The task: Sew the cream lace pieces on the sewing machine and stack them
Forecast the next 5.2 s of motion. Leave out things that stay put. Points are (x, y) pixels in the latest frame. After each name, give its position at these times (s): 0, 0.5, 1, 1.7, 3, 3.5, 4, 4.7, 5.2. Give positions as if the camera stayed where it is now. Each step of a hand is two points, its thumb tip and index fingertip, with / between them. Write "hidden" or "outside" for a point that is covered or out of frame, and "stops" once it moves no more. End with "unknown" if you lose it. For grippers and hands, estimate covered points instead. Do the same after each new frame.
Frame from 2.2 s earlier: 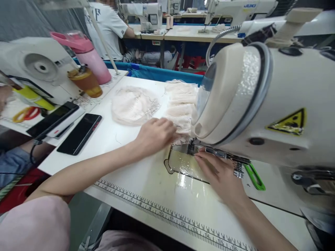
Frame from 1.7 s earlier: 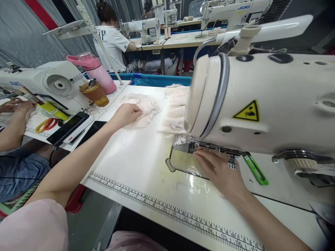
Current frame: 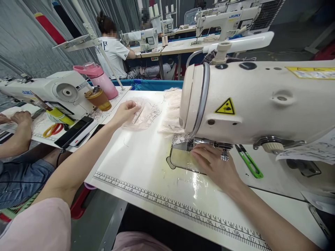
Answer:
cream lace piece: (141, 114) (134, 120) (149, 138) (180, 176) (179, 168) (179, 167) (176, 158) (179, 149) (179, 149)
left hand: (142, 108)/(137, 110) (139, 115)/(134, 117) unknown
right hand: (199, 152)/(195, 152) (197, 156)/(190, 151) (195, 152)/(194, 152) (203, 157)/(192, 157) (200, 151)/(194, 147) (203, 153)/(194, 145) (203, 164)/(194, 166) (193, 168)/(192, 164) (193, 166)/(191, 163)

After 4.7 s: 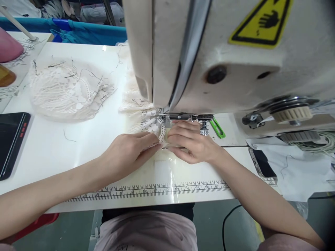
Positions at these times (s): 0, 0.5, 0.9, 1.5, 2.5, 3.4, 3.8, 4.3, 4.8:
left hand: (157, 145)/(155, 148) (160, 146)/(151, 151) (151, 143)/(153, 147) (158, 148)/(161, 142) (159, 143)/(164, 137) (149, 137)/(156, 130) (151, 139)/(160, 125) (154, 139)/(163, 127) (155, 137)/(164, 125)
right hand: (168, 147)/(167, 143) (169, 145)/(166, 142) (166, 153)/(163, 141) (169, 144)/(163, 143) (170, 140)/(166, 138) (166, 137)/(159, 139) (168, 134)/(159, 136) (172, 132)/(164, 130) (171, 130)/(164, 127)

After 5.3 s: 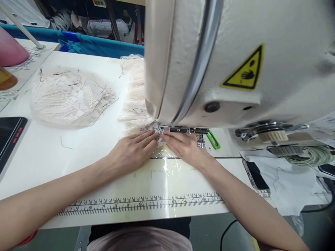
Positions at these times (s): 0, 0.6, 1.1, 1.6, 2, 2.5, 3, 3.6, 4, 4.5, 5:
cream lace piece: (147, 134) (145, 133) (145, 132) (146, 133) (146, 132) (147, 132) (144, 129) stops
left hand: (154, 147)/(157, 141) (150, 144)/(157, 140) (149, 143)/(156, 139) (152, 145)/(160, 136) (154, 146)/(162, 136) (157, 147)/(165, 136) (153, 147)/(158, 143) (154, 144)/(154, 140) (151, 142)/(155, 136) (153, 143)/(157, 135) (153, 145)/(160, 137)
right hand: (170, 140)/(161, 137) (164, 145)/(157, 147) (163, 145)/(155, 147) (169, 143)/(161, 147) (170, 142)/(163, 144) (170, 140)/(164, 136) (170, 141)/(161, 141) (161, 144)/(160, 147) (166, 140)/(161, 142) (163, 140)/(161, 139) (159, 150)/(159, 145)

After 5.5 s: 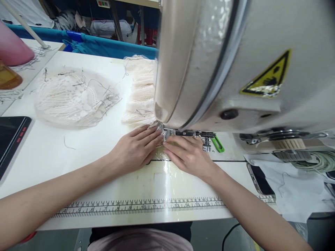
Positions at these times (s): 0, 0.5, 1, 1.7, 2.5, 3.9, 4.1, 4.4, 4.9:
cream lace piece: (149, 130) (149, 129) (148, 128) (149, 127) (148, 124) (148, 114) (148, 114) (148, 114) hidden
cream lace piece: hidden hidden hidden hidden hidden (72, 95) (76, 114) (150, 167) (155, 173)
left hand: (157, 148)/(164, 138) (157, 147)/(163, 138) (157, 145)/(164, 135) (158, 147)/(163, 137) (158, 145)/(162, 132) (86, 109)/(86, 100) (90, 119)/(99, 120) (153, 191)/(161, 179) (163, 163)/(168, 145)
right hand: (167, 150)/(165, 145) (170, 147)/(168, 142) (174, 145)/(166, 139) (167, 146)/(166, 138) (170, 143)/(168, 132) unknown

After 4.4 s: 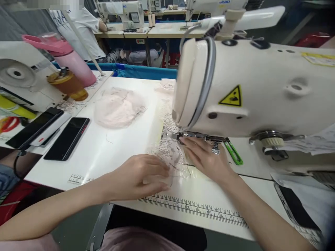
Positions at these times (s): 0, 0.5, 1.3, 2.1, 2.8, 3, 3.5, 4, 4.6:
cream lace piece: (166, 162) (170, 170) (164, 154) (164, 152) (170, 145) stops
left hand: (167, 180)/(174, 173) (178, 162)/(182, 148) (174, 149)/(181, 140) (174, 149)/(181, 138) (157, 151)/(164, 150) (168, 143)/(171, 148) (170, 147)/(179, 145) (166, 149)/(181, 143) (169, 149)/(182, 142)
right hand: (191, 148)/(183, 140) (197, 152)/(184, 152) (190, 150)/(181, 143) (193, 149)/(183, 145) (185, 152)/(179, 151) (186, 152)/(179, 151) (188, 151)/(178, 152) (186, 151)/(178, 153) (188, 149)/(183, 149)

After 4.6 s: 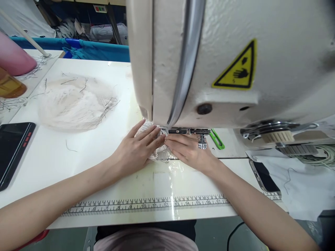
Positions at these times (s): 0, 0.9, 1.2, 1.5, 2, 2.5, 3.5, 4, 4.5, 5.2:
left hand: (151, 147)/(164, 136) (145, 145)/(160, 138) (146, 149)/(158, 137) (151, 150)/(158, 135) (154, 150)/(159, 136) (156, 147)/(161, 135) (146, 144)/(155, 142) (149, 153)/(149, 155) (151, 154)/(158, 146) (148, 152)/(160, 137)
right hand: (172, 144)/(166, 144) (167, 144)/(160, 145) (169, 145)/(162, 146) (170, 143)/(163, 144) (172, 142)/(164, 142) (172, 139)/(167, 136) (167, 143)/(163, 144) (156, 158)/(155, 155) unknown

